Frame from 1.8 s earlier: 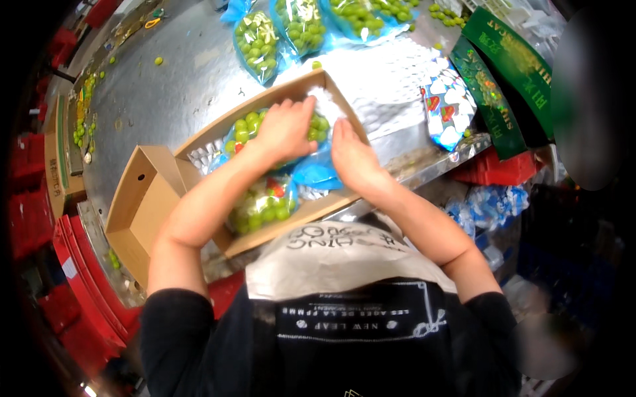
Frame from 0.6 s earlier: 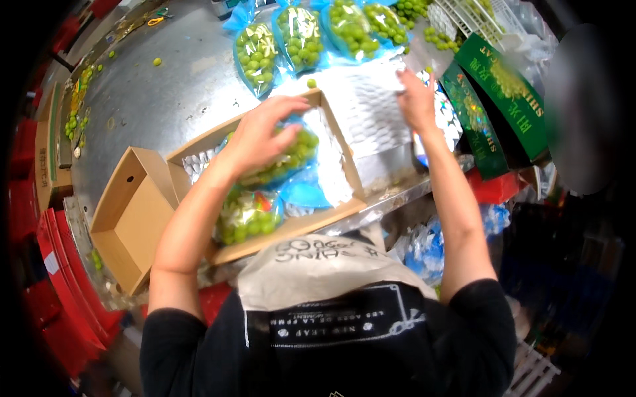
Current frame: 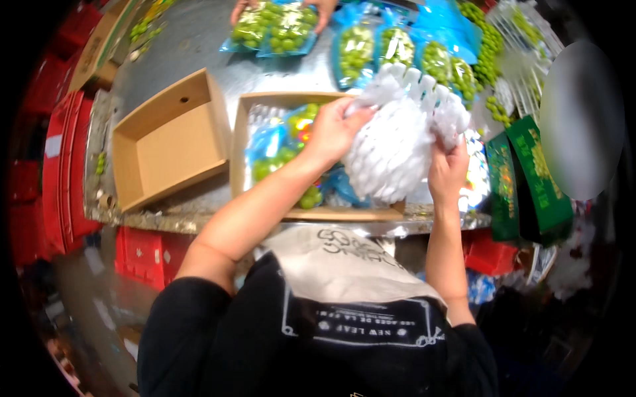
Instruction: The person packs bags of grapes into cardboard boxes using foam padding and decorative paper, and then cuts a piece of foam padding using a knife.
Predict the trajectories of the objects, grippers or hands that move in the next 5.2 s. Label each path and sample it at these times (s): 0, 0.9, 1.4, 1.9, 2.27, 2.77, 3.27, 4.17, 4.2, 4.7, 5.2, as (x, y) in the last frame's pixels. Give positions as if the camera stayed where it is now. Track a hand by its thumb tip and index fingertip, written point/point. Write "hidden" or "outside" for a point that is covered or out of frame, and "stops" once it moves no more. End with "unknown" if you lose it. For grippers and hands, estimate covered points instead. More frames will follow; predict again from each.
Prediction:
white foam net sheet: (399, 134) (241, 114) (253, 126) (255, 145) (285, 125) (285, 125) (285, 125) hidden hidden hidden hidden
white foam net sheet: (435, 142) (435, 142) (435, 142) (435, 142) (435, 142) (435, 142) (435, 132) (448, 149) (426, 138) (323, 159) (322, 159)
left hand: (379, 117)/(368, 102) (256, 159)/(254, 144) (258, 169)/(261, 163) (267, 207)/(259, 194) (238, 185)/(240, 165) (306, 169)/(320, 147) (342, 158)/(358, 137) (316, 114)/(344, 91) (294, 103)/(332, 88) (259, 169)/(241, 138) (296, 172)/(308, 111)
right hand: (428, 137)/(433, 115) (269, 192)/(259, 175) (280, 196)/(269, 180) (269, 135)/(268, 135) (397, 148)/(400, 129) (443, 155)/(445, 154) (467, 126)/(473, 120) (466, 117)/(443, 101) (448, 114)/(428, 102) (393, 124)/(391, 120) (354, 196)/(359, 139)

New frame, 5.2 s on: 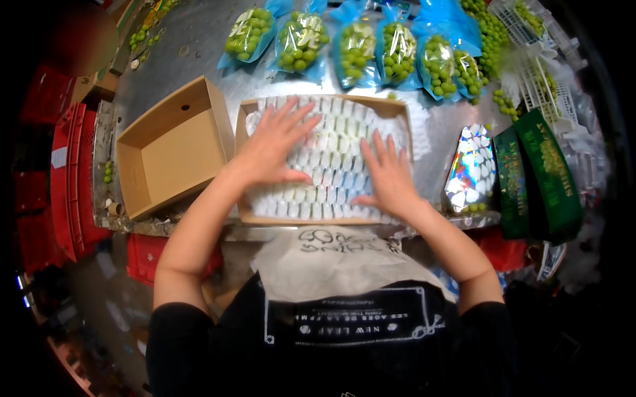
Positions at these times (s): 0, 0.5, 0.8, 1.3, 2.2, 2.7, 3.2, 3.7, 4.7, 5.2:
green Shine Muscat box lid: (547, 174) (547, 174) (547, 174) (554, 193) (505, 123) (333, 139) (333, 147) (340, 143) (342, 165) (322, 149)
left hand: (302, 176)/(312, 114) (292, 182)/(294, 123) (284, 171)/(267, 118) (318, 159)/(333, 115) (271, 158)/(257, 1) (213, 142)/(236, 130) (217, 150)/(250, 143) (226, 145)/(265, 142) (216, 168)/(248, 162) (208, 153)/(238, 141)
right hand: (361, 198)/(365, 141) (373, 180)/(381, 123) (568, 239)/(562, 236) (563, 236)/(563, 248) unknown

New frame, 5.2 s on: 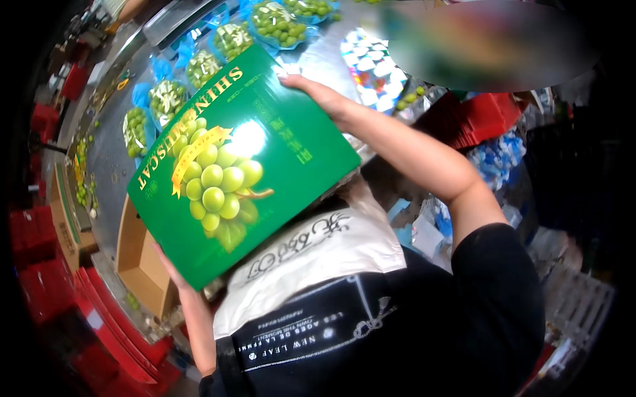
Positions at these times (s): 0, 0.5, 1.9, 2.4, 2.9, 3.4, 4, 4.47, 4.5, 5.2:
green Shine Muscat box lid: (238, 167) (229, 154) (234, 161) (231, 164) (240, 165) (239, 160) (248, 156) (244, 144) (245, 144) (189, 210)
left hand: (153, 238)/(171, 214) (141, 230)/(163, 207) (161, 245)/(177, 229) (179, 225)/(189, 218) (194, 217)/(189, 214) (186, 211)/(202, 201) (185, 204)/(208, 194) (184, 189)/(176, 187) (184, 190)/(176, 186) (211, 348)/(161, 315)
right hand: (279, 77)/(262, 93) (272, 63)/(256, 75) (294, 97)/(283, 111) (291, 94)/(287, 105) (296, 109)/(300, 109) (299, 99)/(301, 102) (306, 93)/(305, 102) (312, 82)/(305, 94) (313, 81)/(304, 94) (268, 52)/(236, 70)

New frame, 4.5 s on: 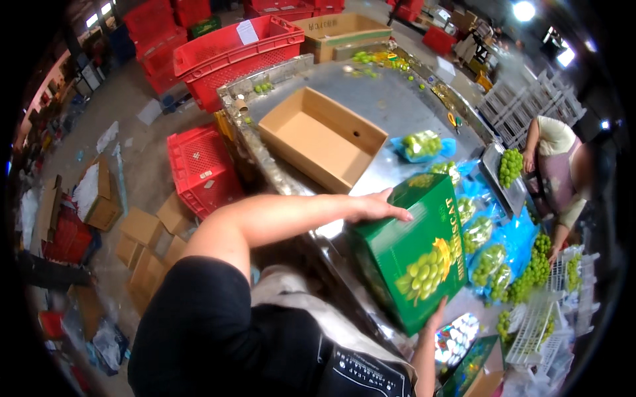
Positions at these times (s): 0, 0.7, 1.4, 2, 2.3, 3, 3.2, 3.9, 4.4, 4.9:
brown cardboard box: (323, 139) (323, 139) (323, 139) (323, 139) (323, 139) (323, 139) (323, 139) (323, 139) (372, 221) (366, 218)
green Shine Muscat box lid: (412, 253) (405, 226) (224, 75) (298, 100) (304, 112) (300, 104) (312, 112) (294, 100) (300, 97) (300, 97)
white foam net sheet: (426, 296) (426, 296) (426, 296) (426, 296) (426, 296) (426, 296) (426, 296) (426, 296) (426, 296) (407, 274)
left hand: (410, 219)/(393, 194) (320, 240)/(320, 169) (164, 100)/(178, 99) (236, 106)/(258, 111) (259, 92)/(246, 88) (278, 87)/(268, 74) (287, 93)/(276, 79) (284, 92)/(275, 78) (321, 176)/(327, 160) (330, 162)/(342, 158)
right hand: (447, 299)/(435, 291) (482, 279)/(472, 257) (293, 46)/(279, 55) (350, 68)/(341, 79) (337, 72)/(337, 81) (334, 73)/(345, 84) (346, 79)/(354, 85) (338, 81)/(349, 69) (416, 255)/(428, 260) (420, 291)/(426, 280)

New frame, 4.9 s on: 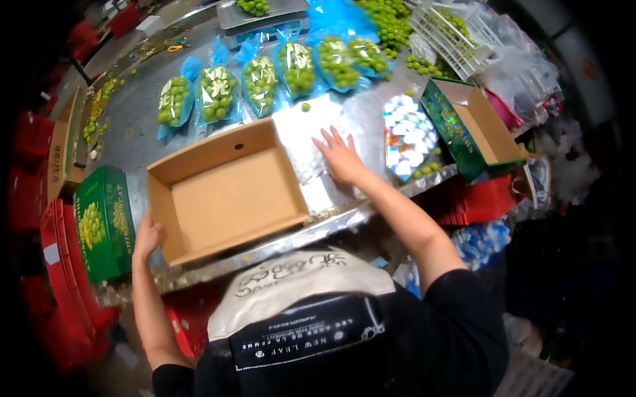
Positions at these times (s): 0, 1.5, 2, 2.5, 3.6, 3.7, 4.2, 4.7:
white foam net sheet: (313, 149) (253, 197) (243, 192) stops
white foam net sheet: hidden hidden hidden hidden (74, 263) (51, 262) (97, 264) (342, 252)
left hand: (160, 226)/(160, 208) (235, 231)/(222, 192) (176, 246)/(155, 227) (71, 302)/(65, 300) (78, 272)/(76, 268) (57, 274)/(57, 269) (109, 283)/(105, 261) (297, 307)/(310, 276)
right hand: (329, 156)/(319, 145) (293, 201)/(276, 180) (268, 213)/(247, 183) (115, 236)/(97, 220) (111, 251)/(104, 232) (113, 252)/(105, 232) (105, 291)/(101, 240) (360, 259)/(350, 246)

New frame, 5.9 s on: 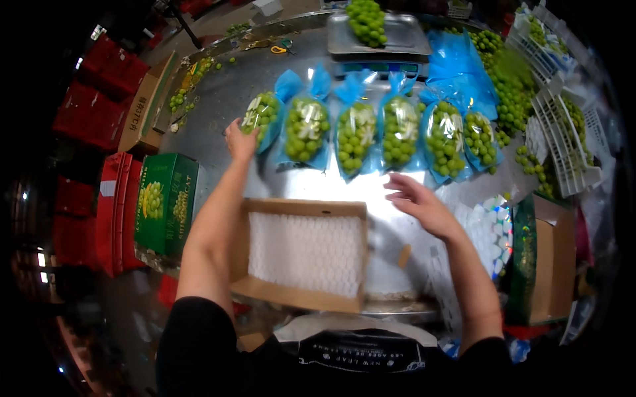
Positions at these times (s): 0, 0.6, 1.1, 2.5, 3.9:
blue bag of green grapes: (260, 117) (266, 117) (268, 118) (269, 119) (248, 185)
blue bag of green grapes: (306, 129) (305, 126) (307, 128) (310, 129) (374, 199)
left hand: (257, 129)/(238, 119) (268, 129)/(257, 119) (270, 130)/(256, 118) (271, 131)/(256, 118) (222, 220)/(251, 187)
right hand: (394, 201)/(390, 177) (300, 139)/(330, 119) (302, 145)/(328, 120) (312, 132)/(332, 121) (410, 218)/(373, 182)

